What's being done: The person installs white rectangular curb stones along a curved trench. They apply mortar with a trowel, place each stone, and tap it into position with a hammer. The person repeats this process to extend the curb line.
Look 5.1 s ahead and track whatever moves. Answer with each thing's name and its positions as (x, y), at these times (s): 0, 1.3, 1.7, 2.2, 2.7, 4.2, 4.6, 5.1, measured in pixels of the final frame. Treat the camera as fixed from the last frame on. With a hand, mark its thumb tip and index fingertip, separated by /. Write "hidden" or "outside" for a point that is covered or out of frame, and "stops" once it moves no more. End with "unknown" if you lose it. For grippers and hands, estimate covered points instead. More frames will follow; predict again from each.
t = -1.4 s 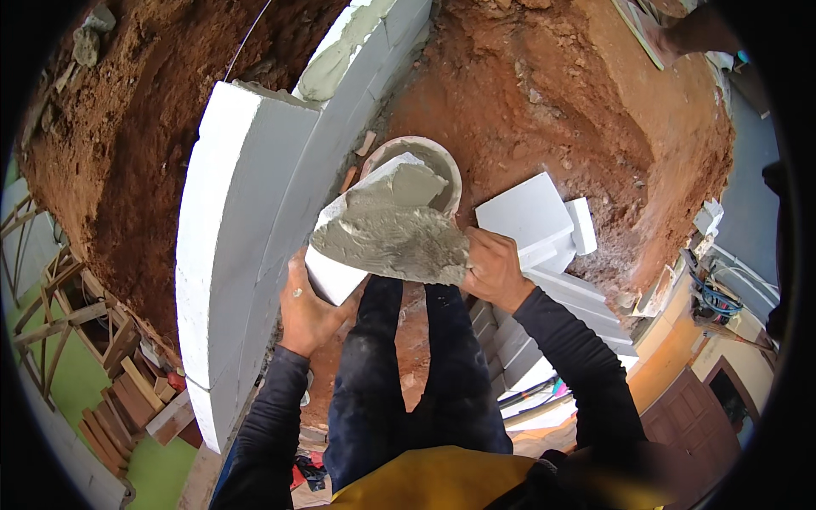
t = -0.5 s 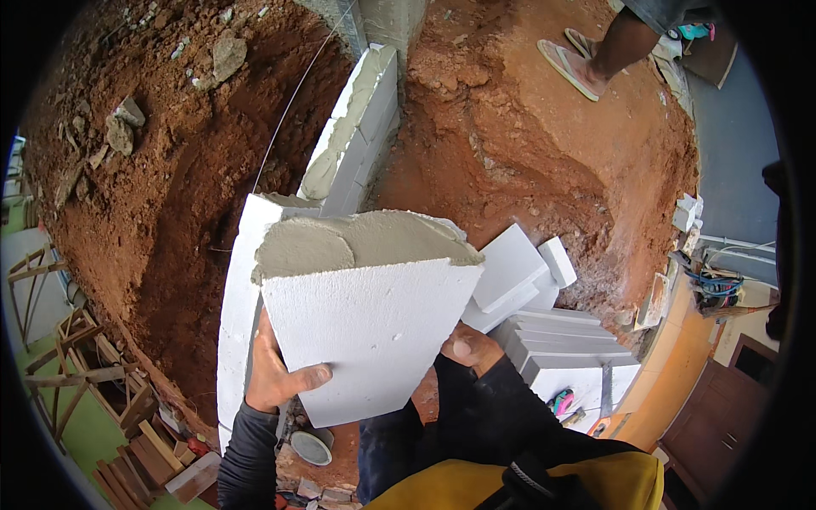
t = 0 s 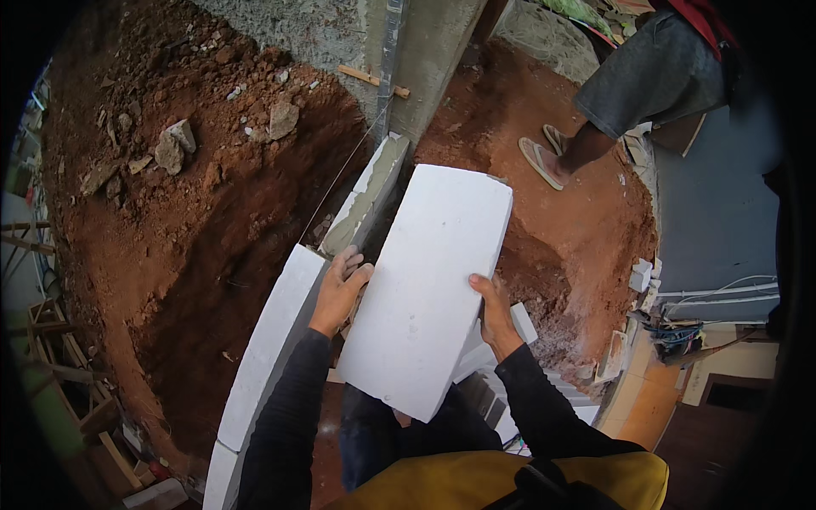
white rectangular block: (427, 291) (401, 203) (396, 200) (388, 196) (383, 188) (366, 194) (373, 195) (375, 194)
left hand: (370, 272)/(353, 255) (350, 275)/(365, 268) (350, 272)/(365, 266) (352, 273)/(366, 268) (347, 260)/(307, 223) (303, 239)/(309, 246) (294, 237)/(298, 237) (274, 219)/(269, 213)
right hand: (471, 277)/(468, 265) (403, 170)/(429, 181) (397, 166)/(426, 180) (389, 159)/(419, 174) (382, 161)/(421, 173) (369, 153)/(403, 158) (375, 149)/(404, 155) (376, 150)/(403, 157)

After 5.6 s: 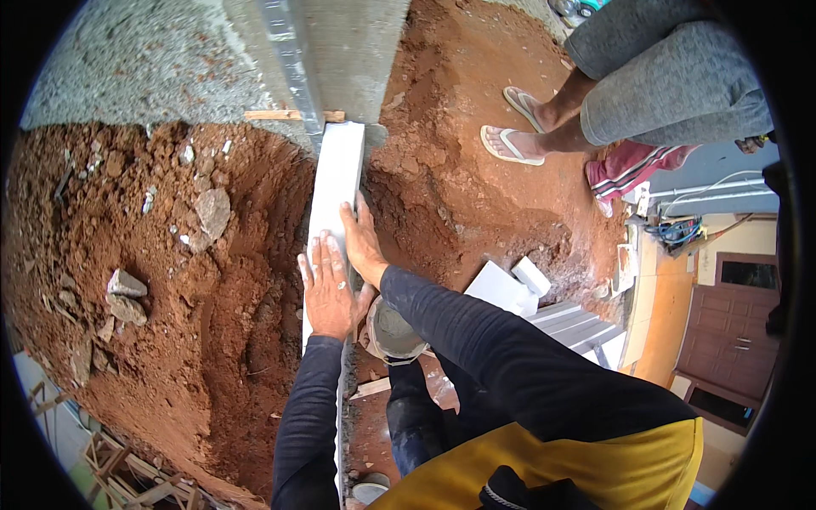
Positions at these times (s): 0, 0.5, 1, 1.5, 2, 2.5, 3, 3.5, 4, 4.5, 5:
wooden-handled hatchet hammer: hidden hidden hidden (571, 407) (571, 407) (568, 409) (557, 355) (379, 226) (375, 222) (385, 274) (329, 200)
lump of grey mortar: (376, 134) (373, 136) (419, 146) hidden hidden hidden hidden hidden hidden hidden hidden
left hand: (364, 282)/(327, 238) (349, 287)/(319, 242) (346, 278)/(325, 233) (332, 259)/(320, 222) (308, 238)/(287, 201) (307, 262)/(304, 218) (331, 271)/(320, 227) (339, 276)/(325, 234) (340, 277)/(325, 235) (336, 277)/(327, 232) (359, 267)/(345, 229)
right hand: (349, 202)/(363, 197) (384, 127)/(374, 136) (411, 129)/(400, 126) (397, 323)/(398, 321) (441, 350)/(449, 338) (551, 421)/(550, 428) (524, 380)/(531, 376) (376, 229)/(363, 243) (368, 226)/(358, 241) (382, 279)/(372, 295) (380, 262)/(382, 215)

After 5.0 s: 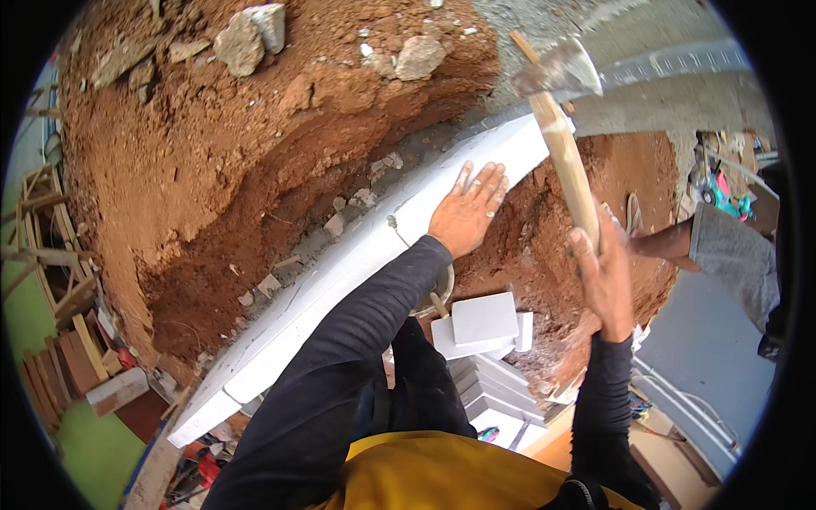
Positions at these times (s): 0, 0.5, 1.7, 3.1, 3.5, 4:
wooden-handled hatchet hammer: (566, 159) (407, 171) (721, 211) (618, 190) (597, 195) (556, 228)
left hand: (483, 213)/(503, 179) (482, 236)/(494, 201) (470, 207)/(496, 174) (490, 211)/(510, 178) (491, 211)/(511, 177) (411, 211)/(403, 190)
right hand: (565, 232)/(576, 203) (444, 175)/(432, 161) (641, 222)/(632, 210) (567, 224)/(559, 233) (550, 228)/(549, 237) (540, 272)/(538, 282)

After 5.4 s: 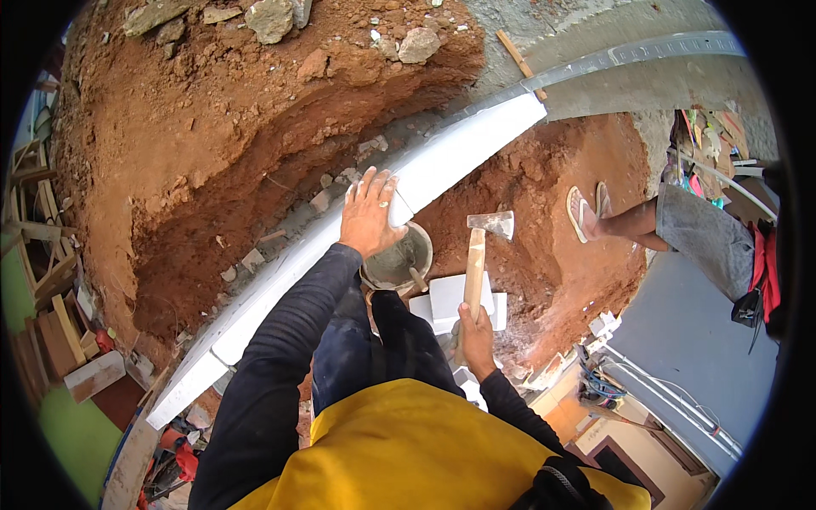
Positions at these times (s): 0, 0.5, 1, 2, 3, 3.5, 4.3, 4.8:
wooden-handled hatchet hammer: (476, 270) (464, 234) (442, 232) (463, 209) (451, 278) (443, 275) (356, 266) (375, 265)
left hand: (403, 228)/(394, 177) (401, 226)/(391, 178) (397, 226)/(390, 179) (411, 216)/(386, 177) (383, 244)/(381, 194) (448, 288)/(439, 283) (364, 282)/(353, 272) (365, 288)/(359, 275)
right hand: (464, 303)/(462, 316) (451, 281)/(467, 279) (447, 272)/(465, 270) (462, 248)/(477, 250) (439, 309)/(446, 300) (432, 318)/(436, 299) (442, 377)/(436, 378) (393, 397)/(392, 396)

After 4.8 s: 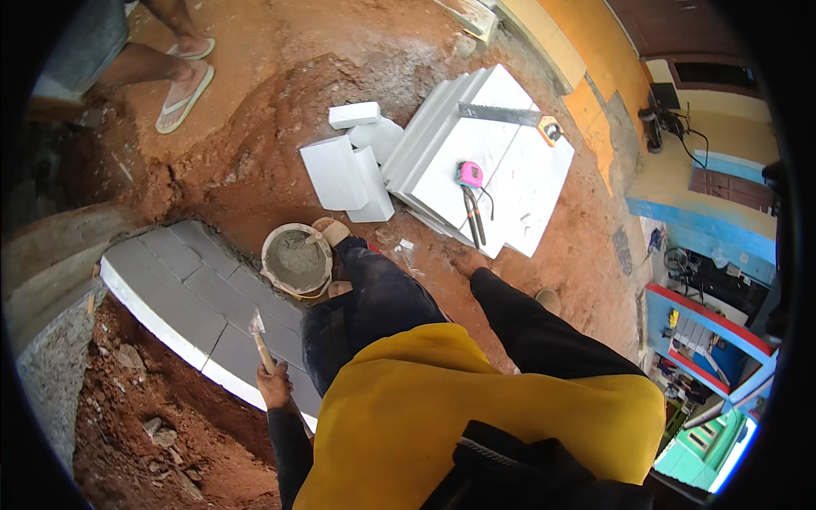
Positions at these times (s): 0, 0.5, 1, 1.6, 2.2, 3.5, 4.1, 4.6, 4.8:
wooden-handled hatchet hammer: (265, 354) (327, 384) (399, 425) (414, 393) (437, 378) (365, 417) (397, 416) (411, 403) (423, 395)
long dark pincers: (473, 217) hidden hidden hidden hidden (471, 214) (376, 287) (227, 396) (266, 484)
left hand: (283, 364)/(277, 363) (350, 392)/(336, 389) (409, 414)/(412, 417) (423, 383)/(428, 386) (441, 364)/(448, 367) (383, 421)/(370, 426) (416, 411)/(412, 419) (425, 394)/(424, 400) (434, 384)/(437, 389)
right hand: (452, 260)/(456, 255) (391, 170)/(402, 176) (253, 280)/(241, 284) (300, 200)/(317, 199) (264, 212)/(281, 201) (457, 224)/(481, 206) (404, 202)/(408, 192) (214, 409)/(217, 404) (223, 484)/(241, 487)

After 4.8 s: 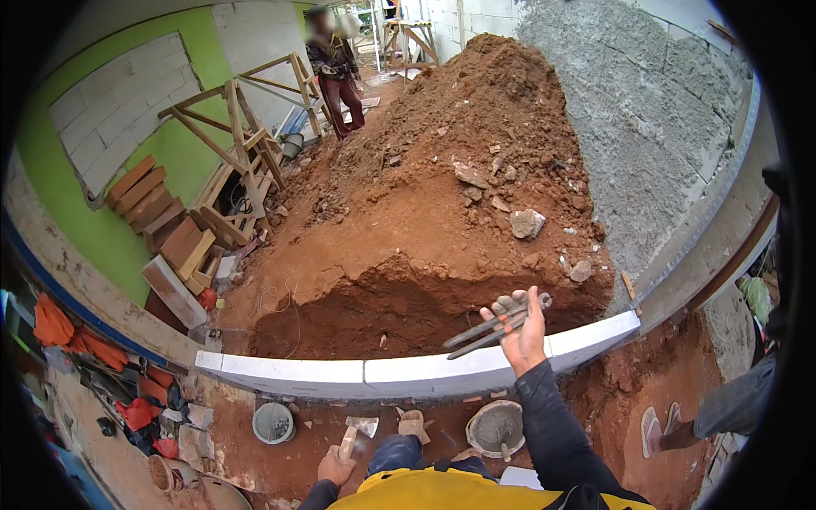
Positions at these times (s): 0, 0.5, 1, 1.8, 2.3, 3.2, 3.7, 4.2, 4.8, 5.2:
wooden-handled hatchet hammer: (348, 444) hidden hidden (408, 430) (548, 486) outside outside outside outside outside
long dark pincers: (500, 325) (362, 232) hidden hidden hidden hidden hidden hidden hidden hidden
grey-green bucket with scraps: (273, 423) (273, 423) (273, 423) (273, 423) (273, 423) (273, 428) (317, 438) outside outside outside
left hand: (354, 463)/(340, 455) (328, 420)/(318, 418) (320, 438)/(309, 436) (406, 448)/(408, 423) (440, 459)/(442, 441) (291, 429)/(289, 429) (316, 448)/(319, 452) outside outside outside
right hand: (536, 293)/(520, 303) (397, 203)/(386, 206) outside (483, 462)/(489, 452) (558, 457)/(552, 463) outside outside outside outside outside

